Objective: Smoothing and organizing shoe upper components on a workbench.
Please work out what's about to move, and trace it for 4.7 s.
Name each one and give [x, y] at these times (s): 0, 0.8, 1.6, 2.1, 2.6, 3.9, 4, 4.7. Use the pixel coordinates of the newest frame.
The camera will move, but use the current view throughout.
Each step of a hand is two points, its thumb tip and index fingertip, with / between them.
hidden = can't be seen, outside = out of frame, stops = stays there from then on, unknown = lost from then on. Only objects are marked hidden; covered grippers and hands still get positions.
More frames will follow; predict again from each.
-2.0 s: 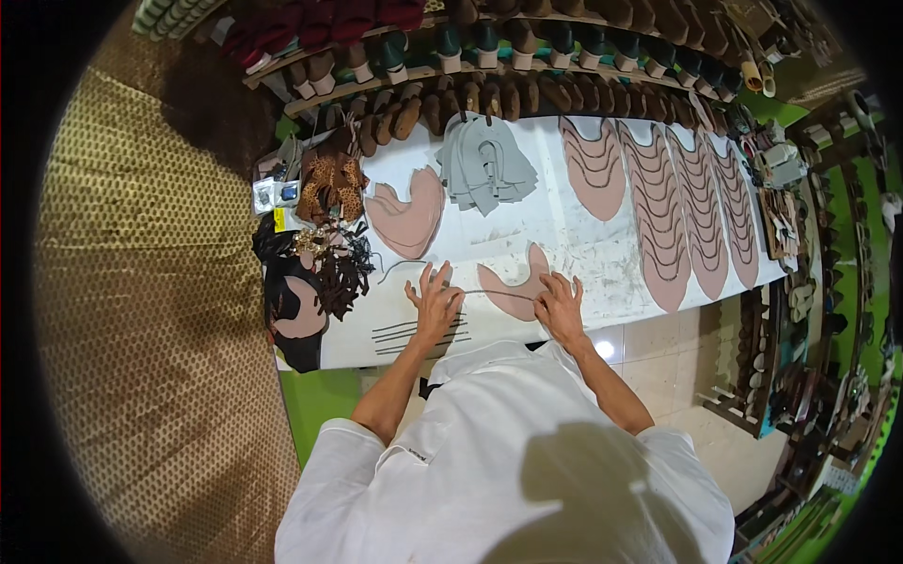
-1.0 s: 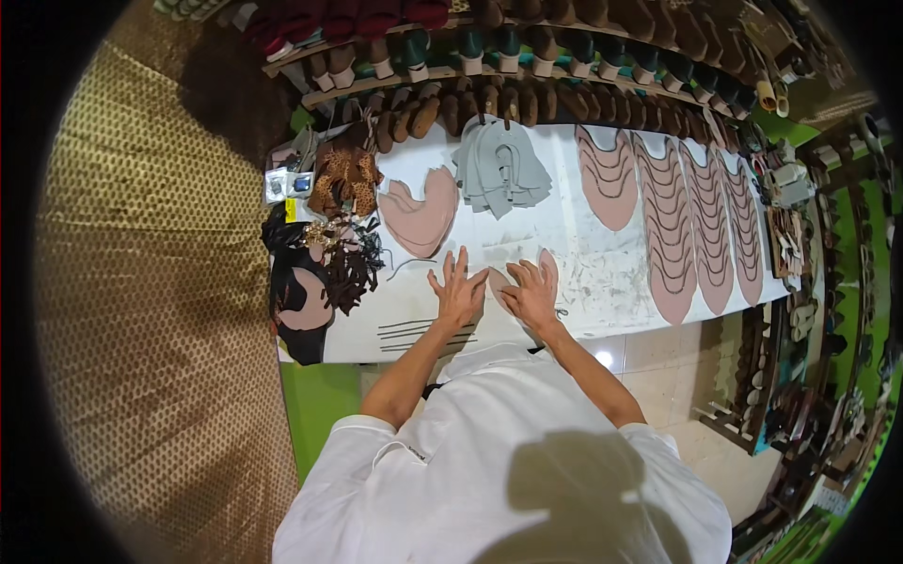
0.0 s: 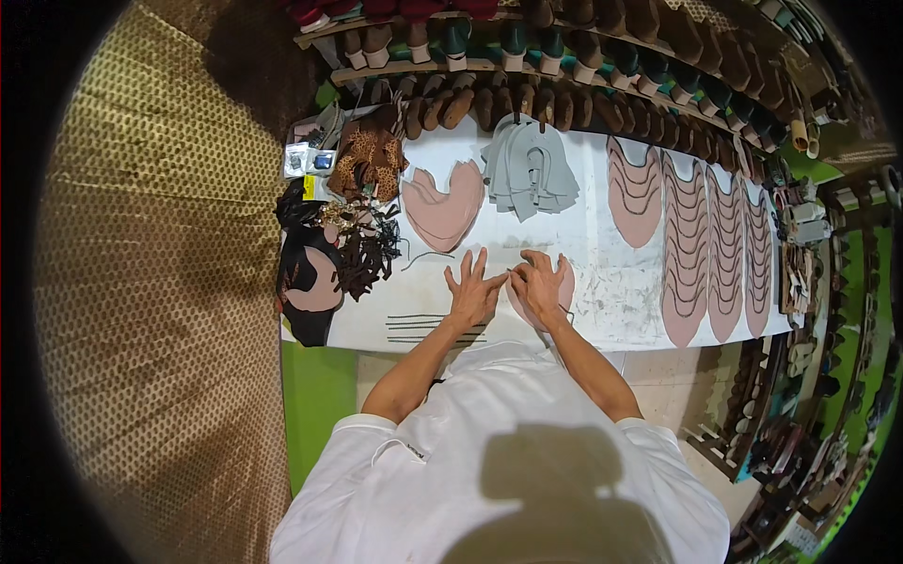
thin black trim strip: [516, 278] [531, 286] [529, 289] [528, 291] [528, 292] [532, 304] stops
left hand: [495, 292]/[506, 277] [499, 290]/[509, 271] [501, 290]/[514, 272] [504, 291]/[516, 275] [507, 294]/[521, 281] [513, 300]/[522, 287] stops
right hand: [514, 276]/[516, 273] [534, 291]/[536, 289] [531, 294]/[533, 295] [529, 293]/[531, 295] [528, 294]/[530, 295] [537, 312]/[542, 312] stops

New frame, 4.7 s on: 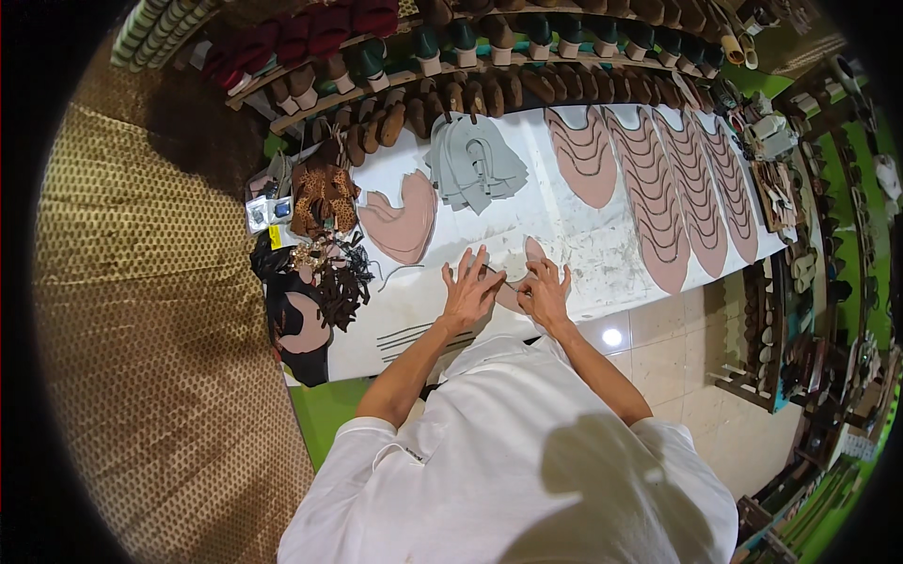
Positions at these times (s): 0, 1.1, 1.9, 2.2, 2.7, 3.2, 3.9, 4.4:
left hand: [492, 293]/[504, 275] [495, 302]/[504, 282] [494, 305]/[508, 286] [497, 305]/[511, 282] [504, 303]/[514, 279] stops
right hand: [521, 297]/[524, 294] [521, 296]/[521, 293] [525, 284]/[526, 281] [525, 284]/[526, 281] [523, 284]/[524, 280] [530, 290]/[537, 283] [539, 293]/[542, 282] [553, 272]/[552, 266]

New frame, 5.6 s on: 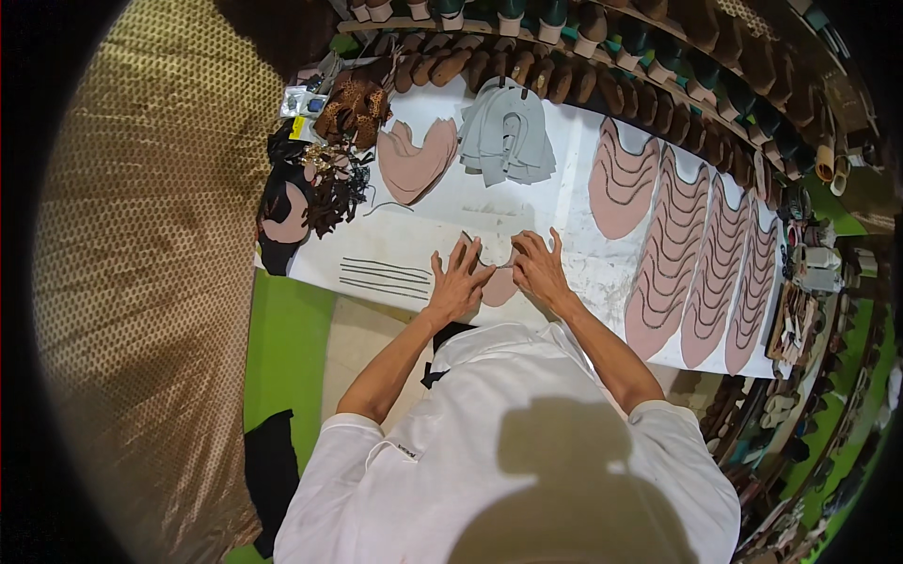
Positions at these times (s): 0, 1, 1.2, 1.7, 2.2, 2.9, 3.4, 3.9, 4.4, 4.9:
left hand: [476, 291]/[493, 269] [486, 290]/[503, 269] [487, 290]/[503, 268] [493, 281]/[507, 267] [493, 284]/[507, 268] [496, 281]/[508, 266] [497, 282]/[511, 265] [499, 280]/[513, 259] [495, 285]/[513, 258] [493, 285]/[513, 249]
right hand: [519, 269]/[521, 266] [517, 264]/[519, 263] [515, 264]/[518, 261] [523, 264]/[527, 261] [524, 262]/[528, 260] [522, 252]/[522, 253] [518, 251]/[519, 248] stops

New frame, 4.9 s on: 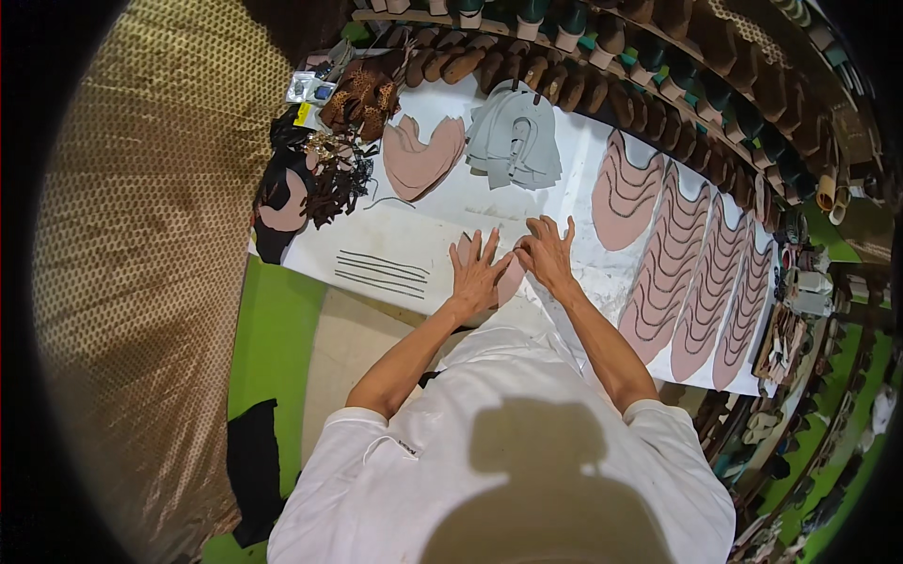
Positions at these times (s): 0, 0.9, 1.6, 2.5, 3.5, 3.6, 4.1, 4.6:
thin black trim strip: [508, 257] [511, 253] [509, 254] [511, 252] [512, 254] [508, 263] [495, 270] [501, 268]
left hand: [490, 287]/[513, 253] [495, 287]/[516, 249] [492, 282]/[514, 248] [502, 277]/[518, 246] [503, 276]/[516, 243] [501, 277]/[509, 245] [480, 291]/[481, 267] [494, 288]/[506, 270]
right hand: [522, 252]/[524, 250] [523, 246]/[527, 244] [523, 240]/[529, 238] [525, 238]/[530, 237] [529, 253]/[524, 236] [532, 254]/[529, 234] [518, 276]/[511, 262] [522, 267]/[517, 265]

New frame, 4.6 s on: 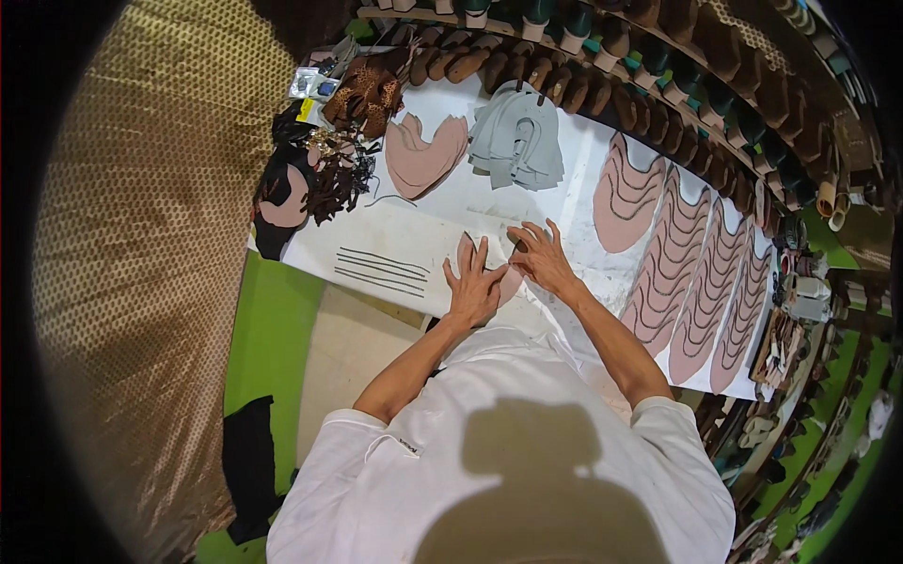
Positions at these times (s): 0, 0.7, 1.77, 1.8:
left hand: [493, 288]/[506, 270] [493, 288]/[506, 268] [482, 286]/[474, 244] [482, 285]/[472, 241]
right hand: [522, 267]/[516, 266] [515, 262]/[518, 267] [491, 283]/[483, 266] [489, 282]/[482, 265]

